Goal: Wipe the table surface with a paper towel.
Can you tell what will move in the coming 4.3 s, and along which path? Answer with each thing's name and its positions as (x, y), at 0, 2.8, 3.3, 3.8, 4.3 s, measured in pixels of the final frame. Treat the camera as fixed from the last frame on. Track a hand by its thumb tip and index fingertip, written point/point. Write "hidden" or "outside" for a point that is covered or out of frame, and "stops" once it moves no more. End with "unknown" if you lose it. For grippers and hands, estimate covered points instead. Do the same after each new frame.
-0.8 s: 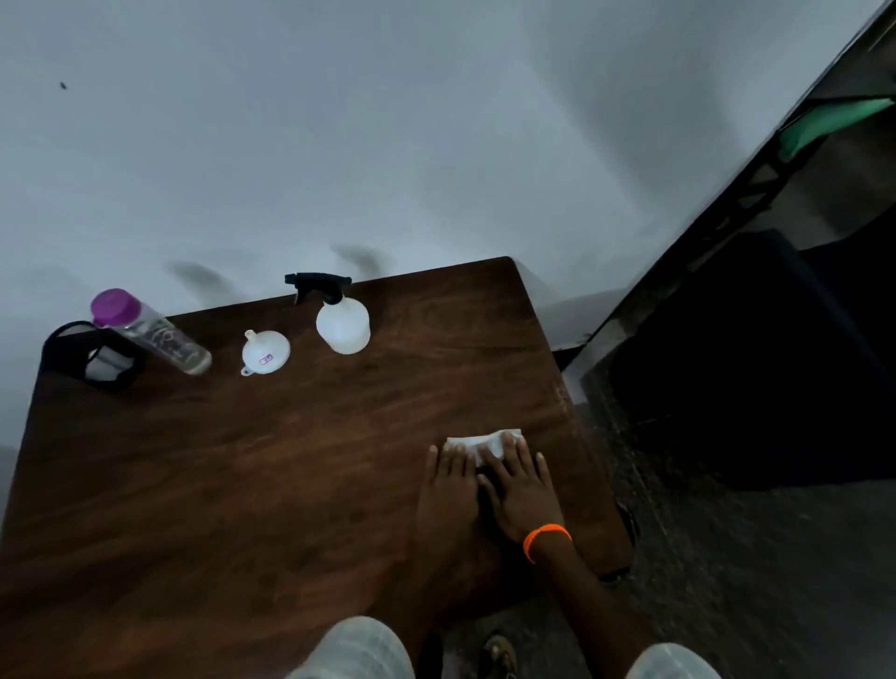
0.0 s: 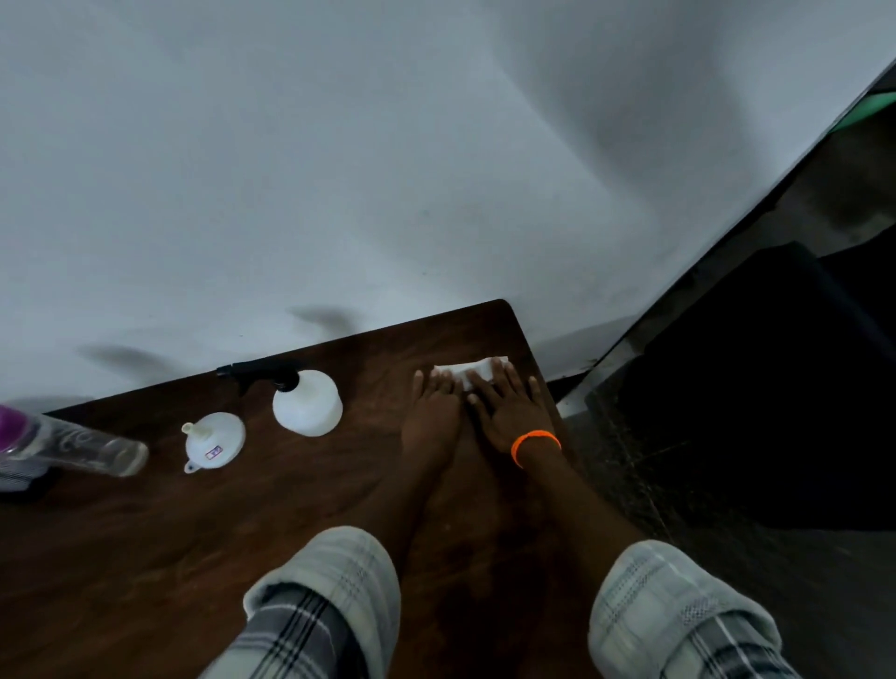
white paper towel: (470, 372) outside outside (222, 632) (182, 566)
left hand: (457, 405)/(458, 372) outside outside outside (156, 633)/(177, 585)
right hand: (475, 398)/(475, 368) outside outside outside/(248, 631) (174, 618)/(193, 547)

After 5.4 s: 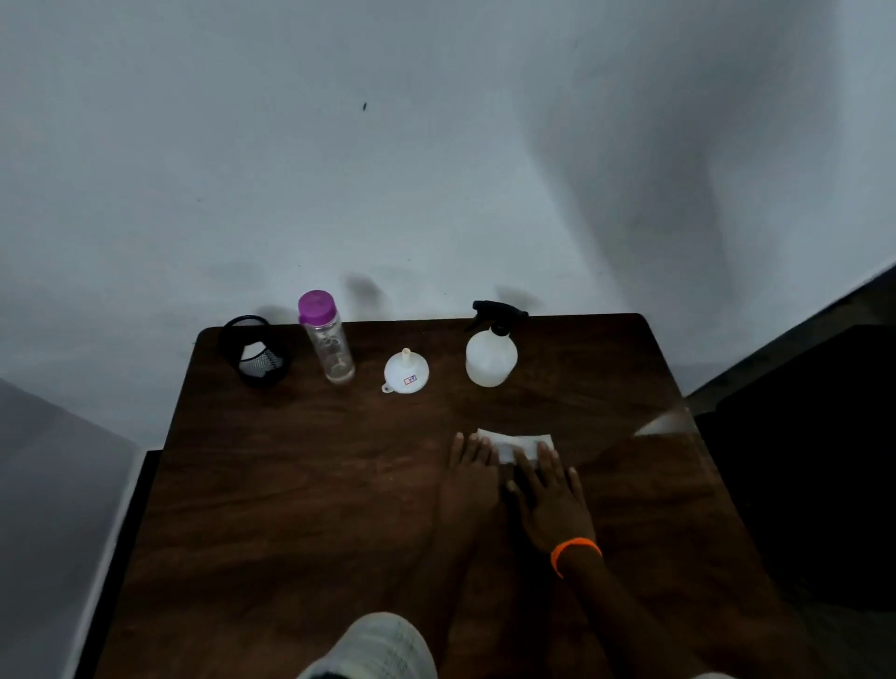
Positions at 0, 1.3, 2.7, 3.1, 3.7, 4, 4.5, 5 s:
white paper towel: (515, 448) (463, 500) (345, 614) (356, 595) (556, 506) (725, 545) outside outside
left hand: (509, 489)/(497, 442) (445, 549)/(440, 501) (308, 636)/(307, 617) (351, 581)/(349, 579) (551, 506)/(544, 489) (706, 548)/(718, 531) (886, 647)/outside (894, 655)/(886, 635)
right hand: (516, 482)/(523, 443) (475, 548)/(471, 506) (363, 621)/(364, 591) (361, 604)/(347, 587) (560, 529)/(550, 498) (722, 551)/(733, 538) outside outside

